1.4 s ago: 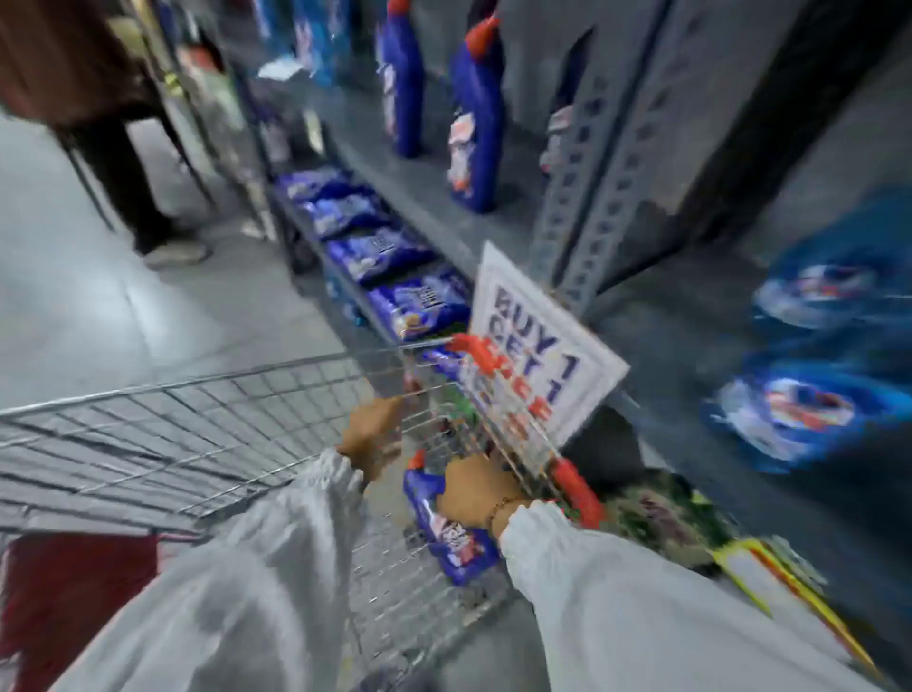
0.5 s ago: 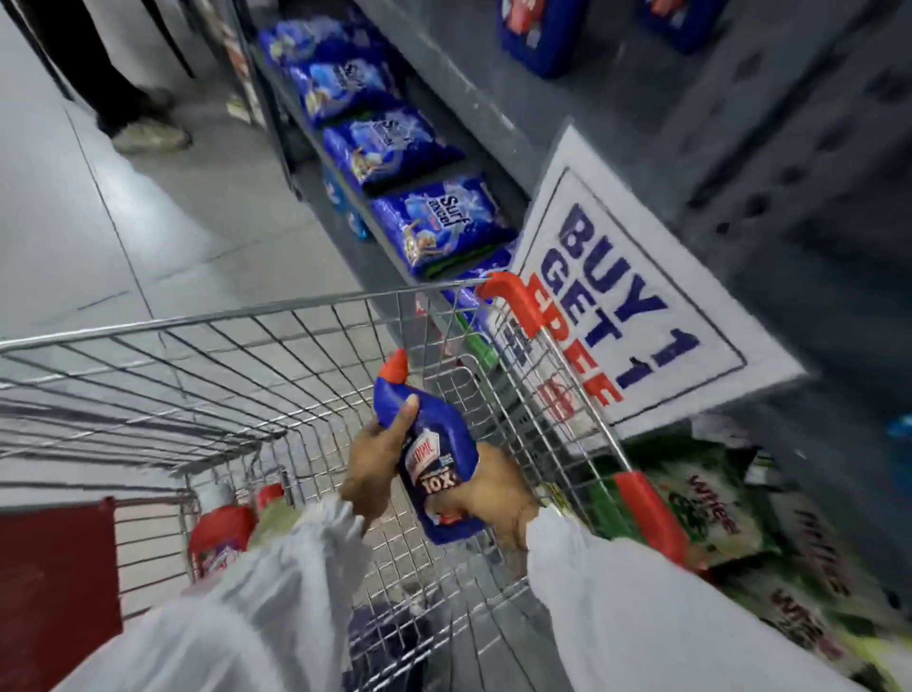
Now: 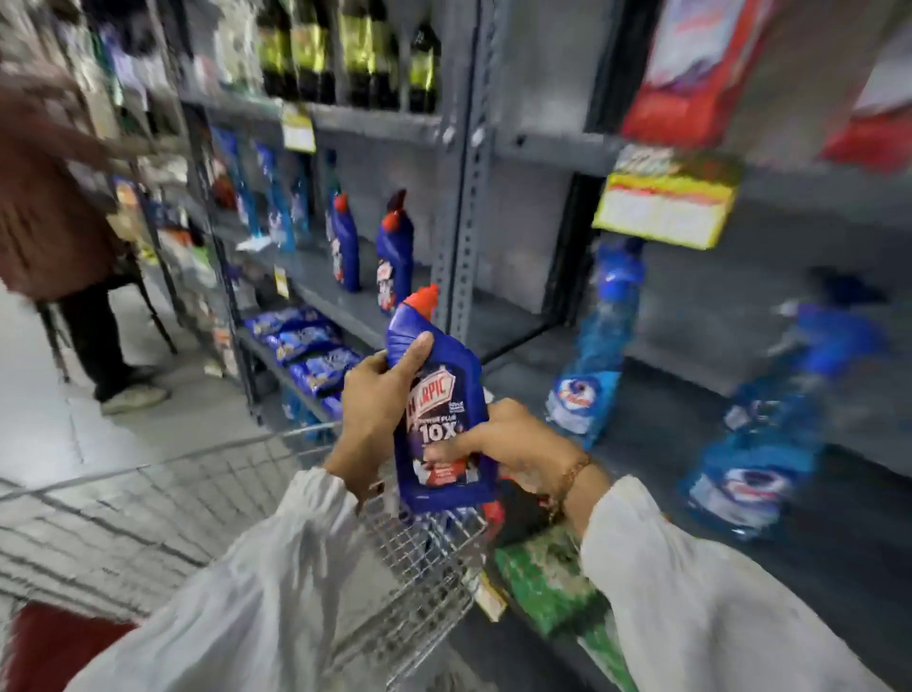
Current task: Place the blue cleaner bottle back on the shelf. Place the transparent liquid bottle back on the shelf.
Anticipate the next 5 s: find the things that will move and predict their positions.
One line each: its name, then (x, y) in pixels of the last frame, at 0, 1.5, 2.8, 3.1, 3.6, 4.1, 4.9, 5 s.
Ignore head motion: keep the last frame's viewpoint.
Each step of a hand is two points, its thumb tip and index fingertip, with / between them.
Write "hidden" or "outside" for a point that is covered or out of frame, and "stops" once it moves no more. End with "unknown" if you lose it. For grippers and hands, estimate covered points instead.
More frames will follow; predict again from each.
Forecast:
clear liquid bleach bottle: (259, 611) (259, 611) (259, 611) (259, 611) (272, 684) (281, 545) (458, 356) (504, 326)

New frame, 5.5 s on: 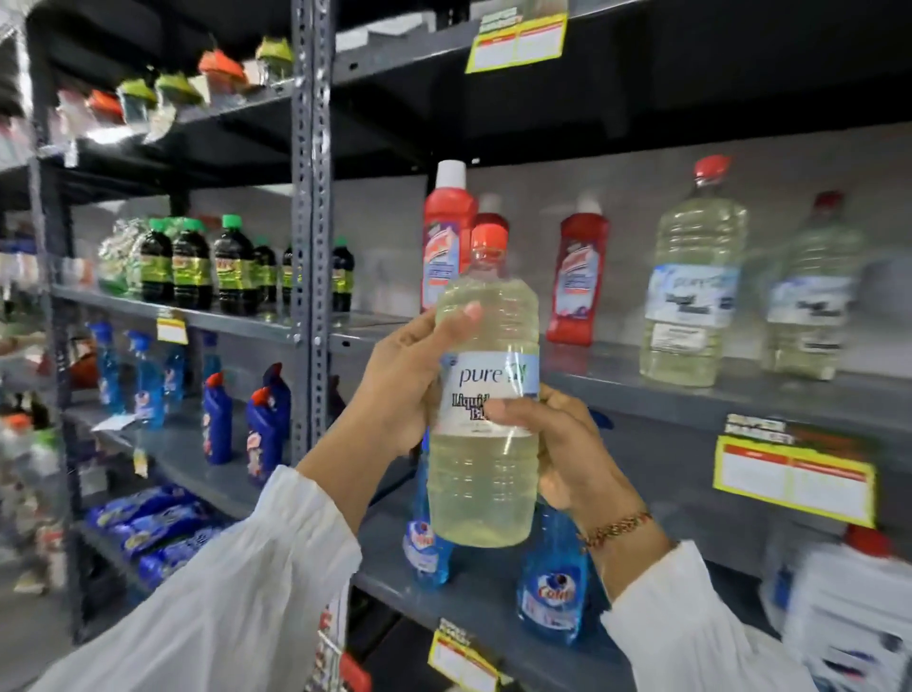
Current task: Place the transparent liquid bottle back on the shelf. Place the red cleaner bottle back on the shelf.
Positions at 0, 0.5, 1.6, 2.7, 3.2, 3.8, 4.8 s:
clear liquid bleach bottle: (484, 397) (791, 269) (881, 268) hidden hidden hidden hidden
red Harpic bathroom cleaner bottle: hidden hidden hidden outside outside (129, 688) (453, 383)
left hand: (484, 317)/(492, 314) (852, 190)/(804, 200) (766, 231)/(739, 210) outside outside (100, 625)/(149, 632) (445, 310)/(452, 328)
right hand: (485, 417)/(474, 392) (773, 297)/(766, 266) (840, 312)/(856, 284) outside outside outside (460, 427)/(448, 395)

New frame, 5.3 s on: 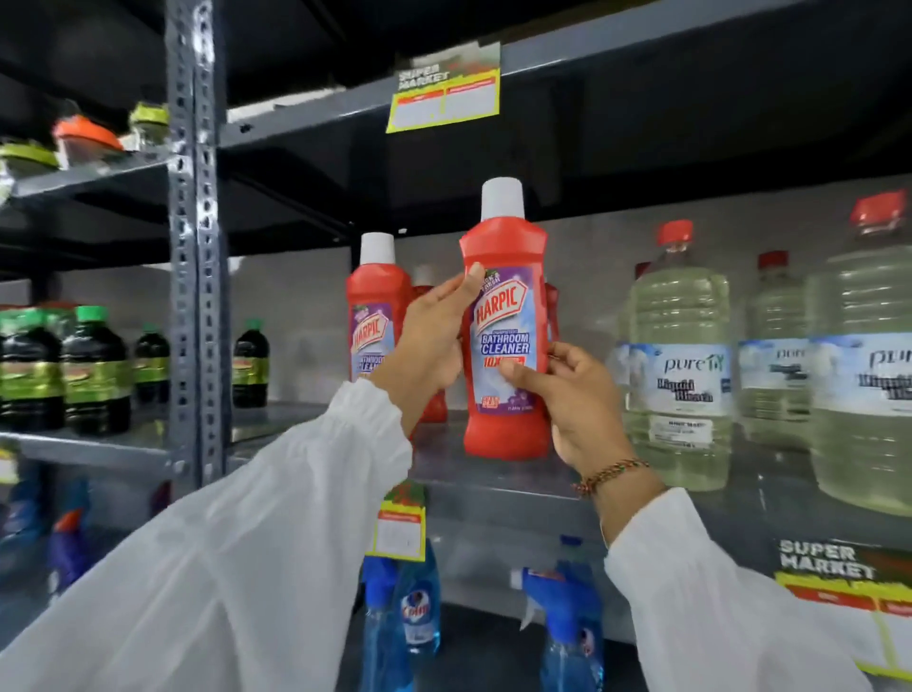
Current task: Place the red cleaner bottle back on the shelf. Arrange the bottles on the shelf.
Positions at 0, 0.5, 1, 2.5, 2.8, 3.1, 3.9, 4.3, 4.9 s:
red Harpic bathroom cleaner bottle: (504, 331) (524, 355) (534, 345) (494, 354) stops
red Harpic bathroom cleaner bottle: (376, 325) (376, 325) (364, 350) (379, 352) (379, 352) (379, 352) (379, 352) hidden hidden
left hand: (486, 272)/(499, 286) (498, 305)/(508, 305) (424, 427)/(366, 389) (776, 436)/(632, 370) (744, 451)/(648, 399) (744, 449)/(651, 398) outside/(860, 310) outside outside
right hand: (495, 370)/(521, 346) (503, 393)/(525, 369) (473, 426)/(555, 374) (820, 429)/outside (820, 437)/outside (828, 437)/outside outside outside outside

